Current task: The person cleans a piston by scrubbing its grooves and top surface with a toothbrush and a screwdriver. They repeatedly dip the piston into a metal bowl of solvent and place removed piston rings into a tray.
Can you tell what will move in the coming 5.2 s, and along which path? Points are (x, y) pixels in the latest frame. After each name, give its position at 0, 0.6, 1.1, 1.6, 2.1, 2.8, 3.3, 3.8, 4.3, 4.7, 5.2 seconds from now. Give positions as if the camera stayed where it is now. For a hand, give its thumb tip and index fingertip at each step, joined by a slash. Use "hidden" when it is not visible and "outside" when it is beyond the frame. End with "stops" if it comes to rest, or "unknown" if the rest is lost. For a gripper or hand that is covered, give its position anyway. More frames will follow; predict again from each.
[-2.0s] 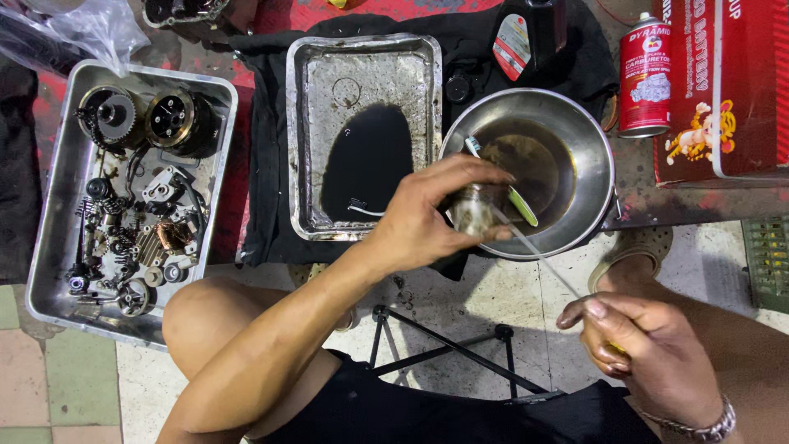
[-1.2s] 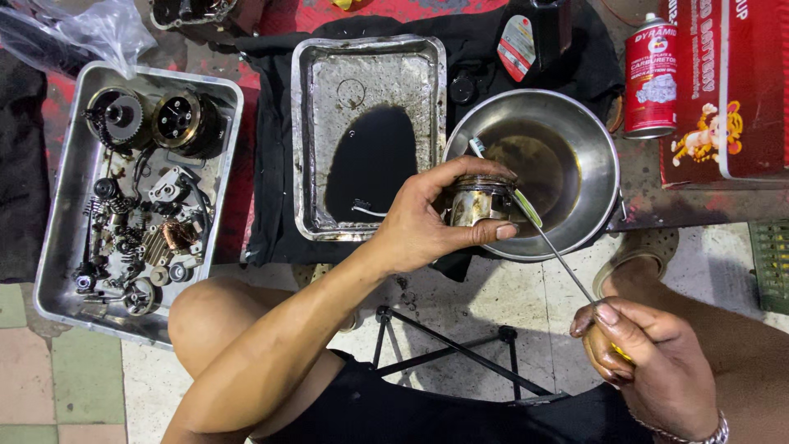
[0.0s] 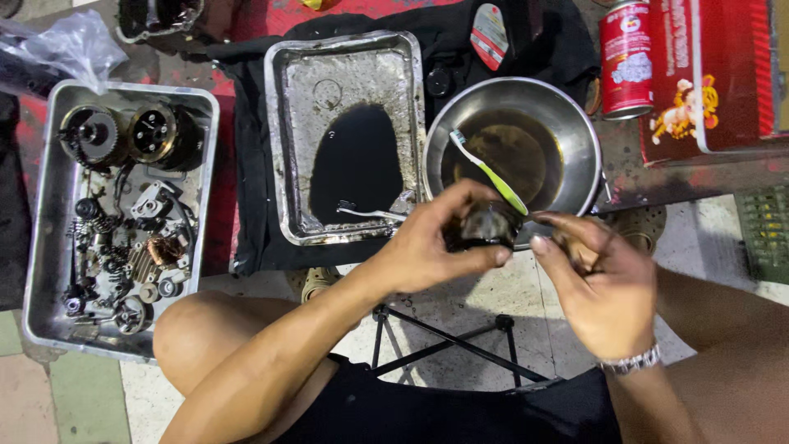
dirty metal piston: (483, 227) (480, 228) (474, 234) (475, 244) (462, 216) (485, 214) (488, 218) (484, 214) (488, 197) (494, 202) (500, 209)
yellow-handled screwdriver: (577, 253) (564, 259) (548, 255) (545, 262) (590, 196) (634, 131) (600, 141) stops
left hand: (505, 265)/(500, 210) (499, 222)/(498, 200) (503, 238)/(495, 204) (500, 265)/(497, 222) (484, 221)/(476, 197) (489, 254)/(489, 178) (486, 255)/(497, 191) (490, 251)/(494, 186) (494, 230)/(472, 172) (485, 233)/(478, 171) (487, 241)/(482, 180)
right hand: (539, 244)/(546, 217) (515, 236)/(520, 219) (510, 244)/(515, 232) (495, 257)/(505, 242) (606, 162)/(590, 172) (613, 146)/(626, 142) (598, 186)/(596, 171) (606, 177)/(613, 144) (504, 245)/(506, 155) (498, 247)/(505, 178) (501, 250)/(507, 182)

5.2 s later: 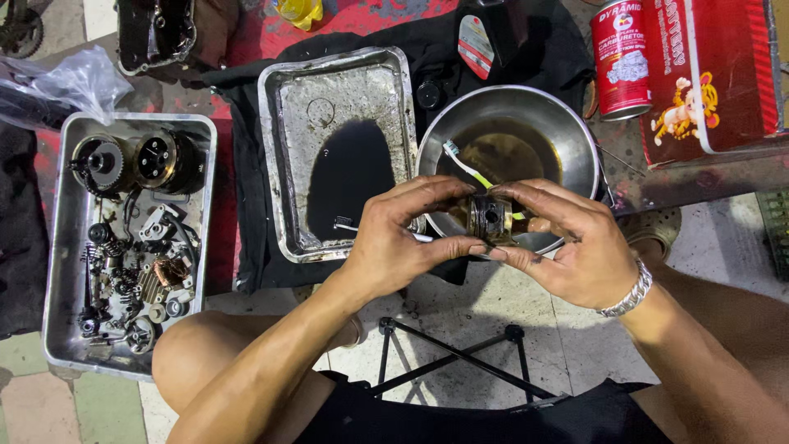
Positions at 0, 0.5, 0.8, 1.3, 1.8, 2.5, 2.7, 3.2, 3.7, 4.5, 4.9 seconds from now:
dirty metal piston: (491, 217) (506, 197) (505, 191) (506, 192) (516, 186) (520, 177) (500, 171) (483, 173) (470, 174) (464, 210) (468, 222)
thin piston ring: hidden (481, 213) (479, 206) (482, 200) (487, 199) (439, 180) (415, 167) (352, 112) (350, 95) stops
left hand: (477, 251)/(470, 188) (483, 259)/(473, 192) (478, 252)/(472, 211) (474, 241)/(475, 219) (470, 247)/(471, 234) (438, 201)/(439, 201) (410, 184)/(416, 188) (358, 122)/(353, 122) (364, 132)/(359, 123) (442, 249)/(444, 175) (448, 269)/(454, 168)
right hand: (494, 259)/(496, 189) (518, 220)/(511, 173) (526, 196)/(507, 169) (537, 182)/(507, 174) (555, 170)/(516, 166) (551, 152)/(498, 186) (531, 148)/(485, 163) (508, 151)/(479, 162) (499, 150)/(466, 164) (481, 235)/(476, 184) (473, 264)/(482, 191)

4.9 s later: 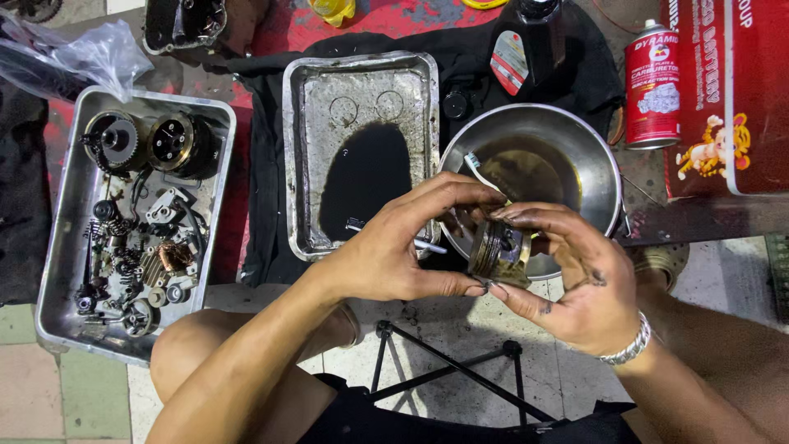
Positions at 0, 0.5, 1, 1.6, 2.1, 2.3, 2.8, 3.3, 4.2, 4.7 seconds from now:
dirty metal piston: (501, 253) (498, 258) (493, 257) (497, 253) (496, 262) (498, 258) (496, 255) (494, 258) (446, 188) (443, 193)
small metal pick tool: (626, 223) (626, 223) (626, 223) (626, 223) (626, 223) (626, 223) (626, 223) (626, 223) (628, 191) (617, 193)
left hand: (475, 299)/(494, 197) (468, 295)/(489, 207) (473, 304)/(489, 215) (471, 295)/(487, 213) (467, 297)/(489, 229) (462, 290)/(493, 231) (468, 298)/(485, 214) (469, 303)/(485, 219) (430, 191)/(433, 166) (422, 188)/(438, 175)
right hand: (498, 295)/(517, 222) (492, 302)/(520, 230) (491, 297)/(517, 231) (502, 297)/(515, 223) (498, 305)/(514, 231) (500, 299)/(513, 222) (491, 299)/(513, 222) (490, 301)/(510, 225) (622, 192)/(630, 177) (615, 200)/(626, 190)

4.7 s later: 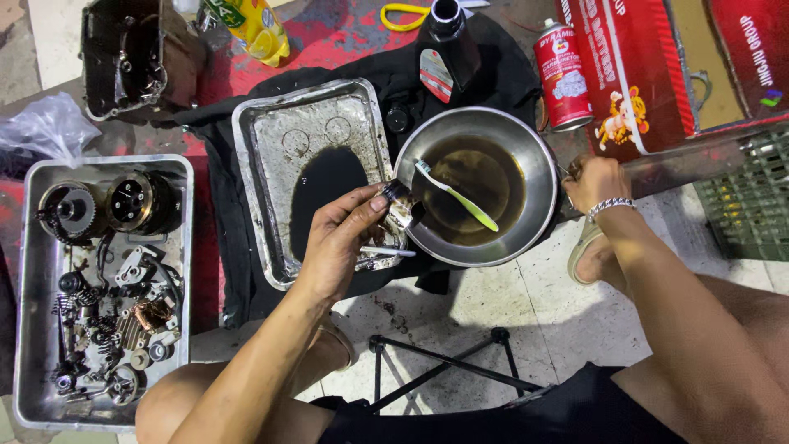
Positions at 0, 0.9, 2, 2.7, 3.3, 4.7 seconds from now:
dirty metal piston: (401, 205) (405, 213) (426, 218) (432, 221) (431, 223) (425, 230)
small metal pick tool: (570, 174) (567, 175) (523, 233) (458, 212) (455, 212) (460, 220)
left hand: (380, 203)/(394, 190) (383, 208)/(399, 200) (423, 249)/(423, 189) (430, 247)/(435, 193) (426, 244)/(428, 195) (427, 254)/(422, 201)
right hand: (569, 181)/(577, 170) (567, 173)/(569, 170) (492, 224)/(482, 196) (469, 227)/(465, 203) (466, 230)/(467, 211) (470, 239)/(466, 219)

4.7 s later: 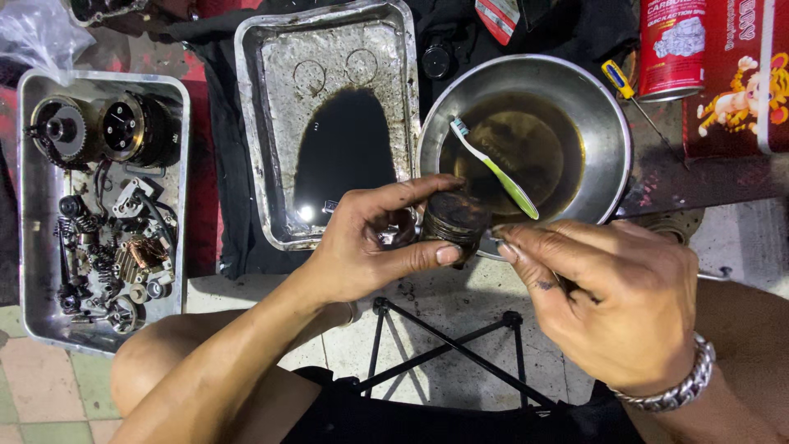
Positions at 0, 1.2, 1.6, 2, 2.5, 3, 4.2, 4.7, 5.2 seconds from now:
dirty metal piston: (454, 227) (463, 251) (460, 248) (457, 243) (460, 237) (457, 232) (462, 258) (460, 262) (460, 272)
small metal pick tool: (508, 243) (506, 252) (502, 244) (504, 243) (510, 239) (513, 239) (516, 241) (513, 254) (511, 284)
left hand: (450, 261)/(455, 185) (446, 243)/(472, 224) (442, 225)/(471, 225) (441, 223)/(470, 215) (446, 234)/(467, 203) (453, 240)/(466, 196) (449, 225)/(465, 245) (452, 231)/(457, 259) (456, 228)/(460, 262)
right hand: (512, 252)/(512, 226) (504, 258)/(507, 238) (509, 254)/(513, 231) (507, 253)/(511, 233) (509, 247)/(519, 230) (511, 249)/(518, 229) (514, 246)/(502, 225) (525, 254)/(502, 235) (519, 264)/(488, 243)

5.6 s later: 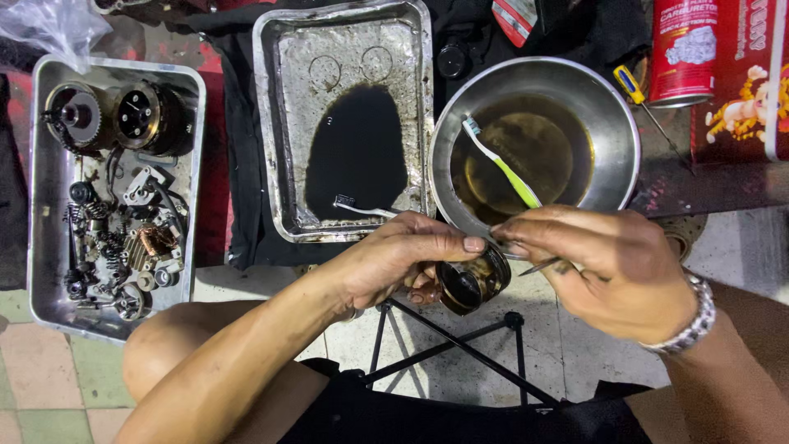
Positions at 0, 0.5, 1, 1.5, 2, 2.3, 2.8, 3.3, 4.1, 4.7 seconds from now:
dirty metal piston: (472, 276) (479, 240) (490, 210) (494, 201) (494, 202) (494, 203) (491, 209) (489, 204) (494, 200) (501, 202)
small metal pick tool: (533, 265) (565, 234) (543, 221) (548, 220) (553, 225) (548, 226) (550, 225) (546, 234) (535, 213) (523, 285)
left hand: (473, 243)/(475, 268) (478, 255)/(478, 210) (461, 223)/(450, 185) (456, 217)/(448, 202) (452, 213)/(444, 202) (456, 215)/(448, 201) (452, 224)/(442, 200) (448, 219)/(447, 185) (455, 211)/(449, 191) (453, 209)/(444, 192)
right hand: (538, 254)/(511, 225) (528, 243)/(524, 213) (495, 245)/(489, 198) (491, 242)/(502, 183) (487, 250)/(504, 179) (478, 246)/(509, 180) (484, 252)/(505, 192) (502, 231)/(491, 206) (484, 235)/(493, 189) (539, 195)/(500, 181)

